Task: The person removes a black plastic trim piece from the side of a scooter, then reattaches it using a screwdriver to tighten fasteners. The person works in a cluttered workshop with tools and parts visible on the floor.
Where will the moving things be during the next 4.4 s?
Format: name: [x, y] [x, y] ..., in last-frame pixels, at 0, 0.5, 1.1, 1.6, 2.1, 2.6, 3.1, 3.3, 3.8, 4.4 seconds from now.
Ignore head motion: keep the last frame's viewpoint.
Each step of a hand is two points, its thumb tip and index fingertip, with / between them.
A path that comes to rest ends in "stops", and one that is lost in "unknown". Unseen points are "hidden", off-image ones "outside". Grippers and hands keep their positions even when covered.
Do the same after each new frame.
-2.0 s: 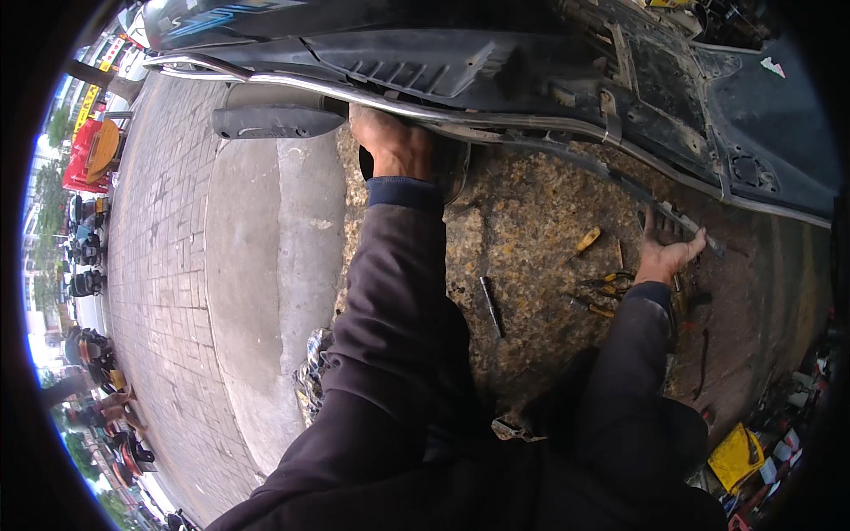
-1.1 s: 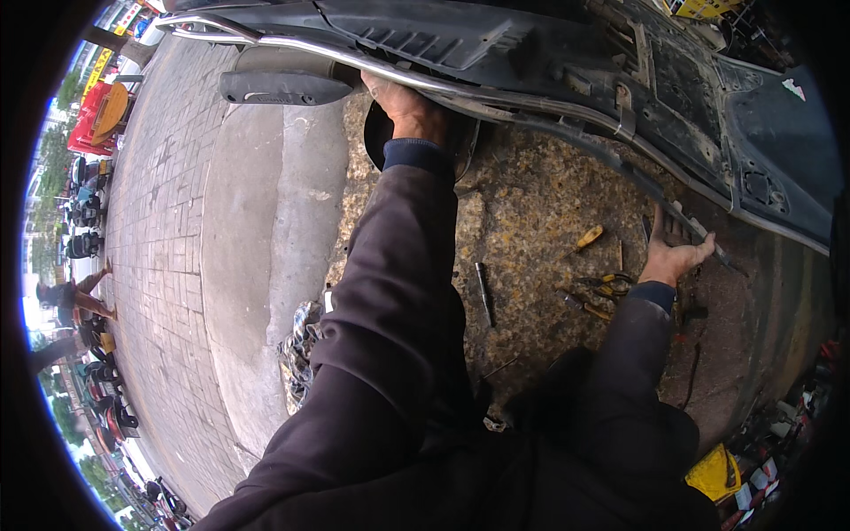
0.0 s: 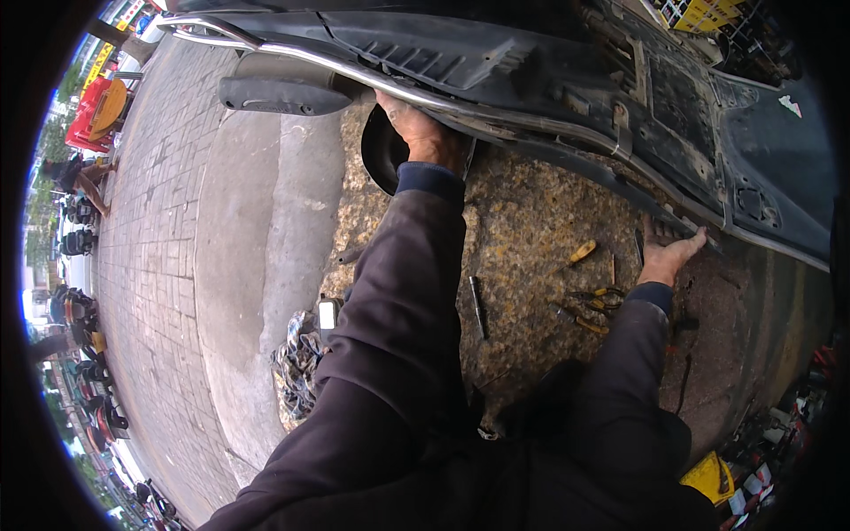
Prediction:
long black plastic trim piece: [568, 158] [561, 152] [546, 147] [569, 154] [584, 158] [589, 156] [574, 150] [575, 153] [603, 164] hidden
left hand: [374, 83]/[413, 60] [373, 80]/[409, 59] [363, 74]/[399, 54] [372, 62]/[403, 42] [394, 68]/[411, 56] [387, 63]/[414, 43] [382, 73]/[411, 54] [392, 83]/[425, 67] [414, 66]/[425, 59] [421, 69]/[414, 72]
right hand: [706, 229]/[686, 215] [704, 205]/[678, 198] [673, 198]/[660, 194] [673, 214]/[663, 210] [668, 214]/[666, 209] [675, 208]/[675, 206] [667, 212]/[667, 200] [670, 214]/[668, 200] [687, 223]/[664, 196] [716, 237]/[698, 218]

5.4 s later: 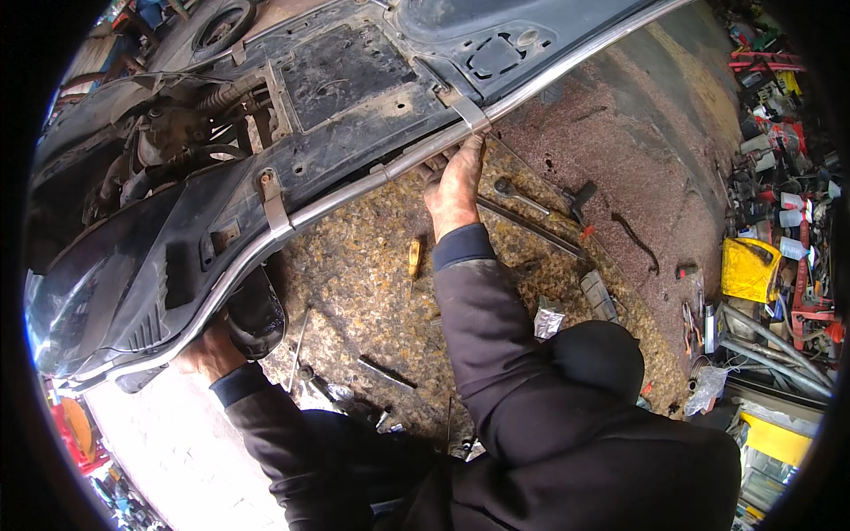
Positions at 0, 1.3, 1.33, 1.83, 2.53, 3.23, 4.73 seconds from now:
long black plastic trim piece: hidden [360, 172] [359, 173] hidden hidden hidden [261, 258]
left hand: [180, 297]/[170, 294] [155, 338]/[167, 302] [154, 338]/[166, 303] [151, 322]/[165, 296] [217, 287]/[183, 274] [172, 347]/[166, 308] [163, 327]/[165, 309]
right hand: [486, 126]/[468, 125] [464, 113]/[465, 112] [464, 113]/[466, 112] [471, 126]/[467, 109] [440, 142]/[440, 134] [444, 129]/[423, 116] [363, 173]/[392, 141]

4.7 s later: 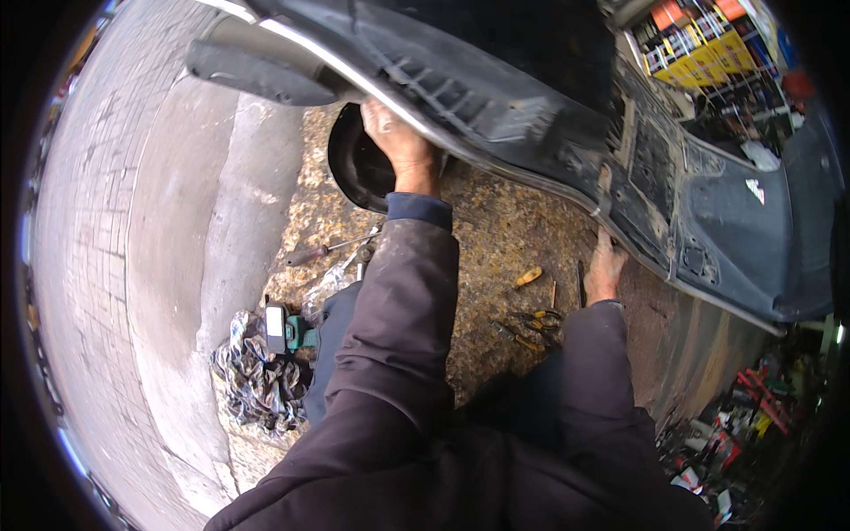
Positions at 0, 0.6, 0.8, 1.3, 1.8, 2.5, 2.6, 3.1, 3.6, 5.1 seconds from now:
left hand: [379, 87]/[394, 79] [379, 80]/[400, 85] [372, 79]/[395, 78] [386, 84]/[405, 75] [421, 132]/[425, 111] [415, 119]/[420, 109] [404, 114]/[416, 104] [368, 82]/[398, 62] [371, 65]/[397, 58] [390, 69]/[409, 64]
right hand: [602, 222]/[617, 223] [607, 219]/[622, 220] [605, 221]/[617, 219] [598, 223]/[611, 221] [590, 222]/[604, 219] [550, 196]/[563, 178] [515, 146]/[527, 121] [450, 113]/[450, 79] [457, 110]/[464, 85] [559, 282]/[565, 267]

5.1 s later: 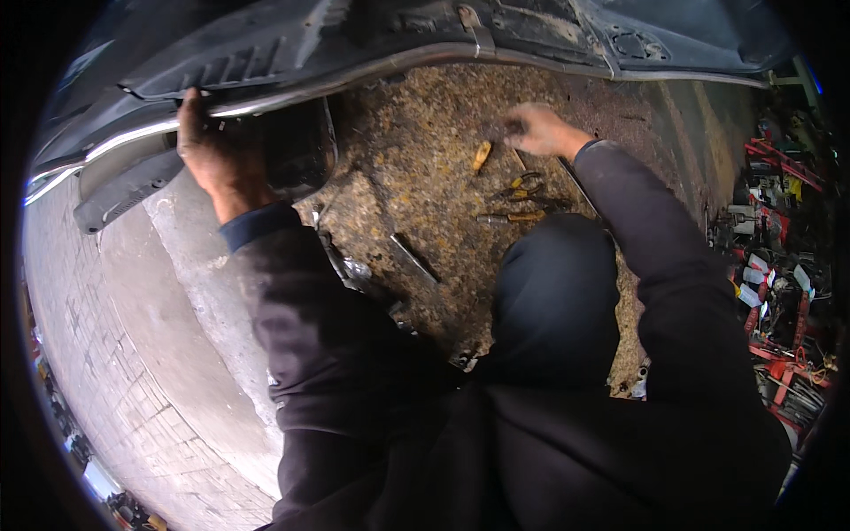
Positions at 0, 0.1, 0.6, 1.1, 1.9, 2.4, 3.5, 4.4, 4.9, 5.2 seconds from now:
large yellow and black screwdriver: hidden hidden hidden hidden [516, 110] hidden [270, 151] [256, 4] outside outside
right hand: [506, 143]/[503, 125] [509, 174]/[506, 157] [546, 194]/[550, 187] [472, 314]/[463, 318] [566, 163]/[570, 159] outside [224, 187]/[239, 166] [199, 24]/[242, 47] outside outside/[246, 18]

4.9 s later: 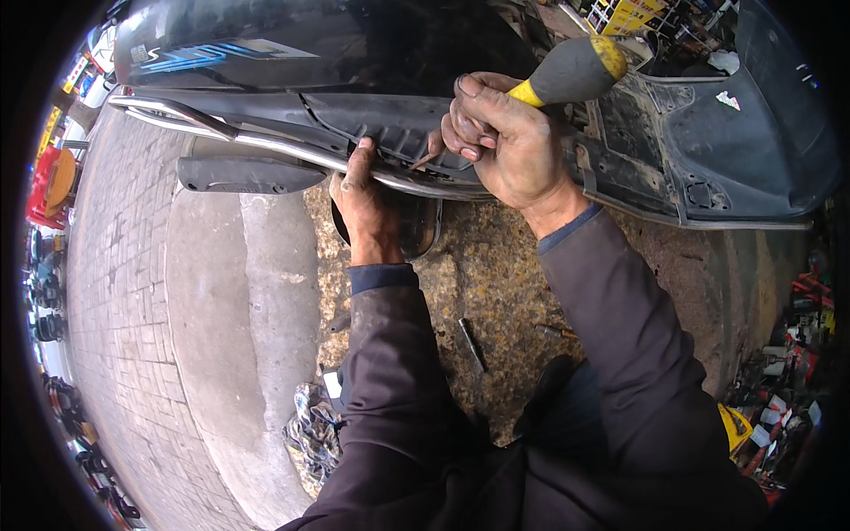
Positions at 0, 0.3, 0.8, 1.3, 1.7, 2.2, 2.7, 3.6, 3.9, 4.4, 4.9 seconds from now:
large yellow and black screwdriver: [513, 100] [495, 105] [503, 69] [440, 129] [489, 71] [448, 125] [445, 126] [497, 158] [487, 190] [505, 191] [614, 170]
left hand: [361, 143]/[370, 143] [364, 148]/[372, 147] [365, 153]/[371, 157] [368, 149]/[380, 142] [372, 151]/[377, 156] [367, 153]/[371, 154] [366, 152]/[372, 155] [377, 164]/[366, 150] [380, 163]/[366, 150] stops
right hand: [461, 76]/[483, 128] [445, 87]/[457, 133] [451, 54]/[482, 104] [380, 113]/[400, 156] [441, 56]/[460, 95] [456, 41]/[480, 80] [439, 37]/[464, 67] [455, 126]/[475, 168] [446, 171]/[468, 192] [499, 190]/[495, 208] [596, 142]/[581, 134]

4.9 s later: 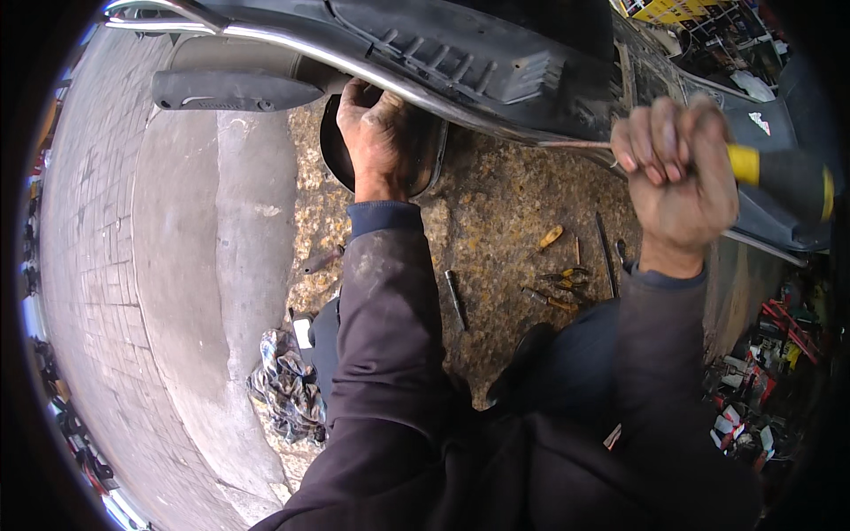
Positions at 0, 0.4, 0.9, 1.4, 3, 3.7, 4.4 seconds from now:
large yellow and black screwdriver: [704, 158] [465, 46] [517, 39] outside [531, 146] [650, 170] [650, 181]
left hand: [405, 80]/[385, 66] [409, 83]/[386, 65] [416, 83]/[390, 67] [390, 71]/[387, 60] [373, 62]/[391, 64] [351, 58]/[369, 56] [347, 58]/[365, 45]
right hand: [691, 122]/[680, 108] [419, 70]/[450, 43] [451, 40]/[479, 38] outside [527, 126]/[517, 137] [633, 143]/[632, 165] [650, 143]/[648, 150]

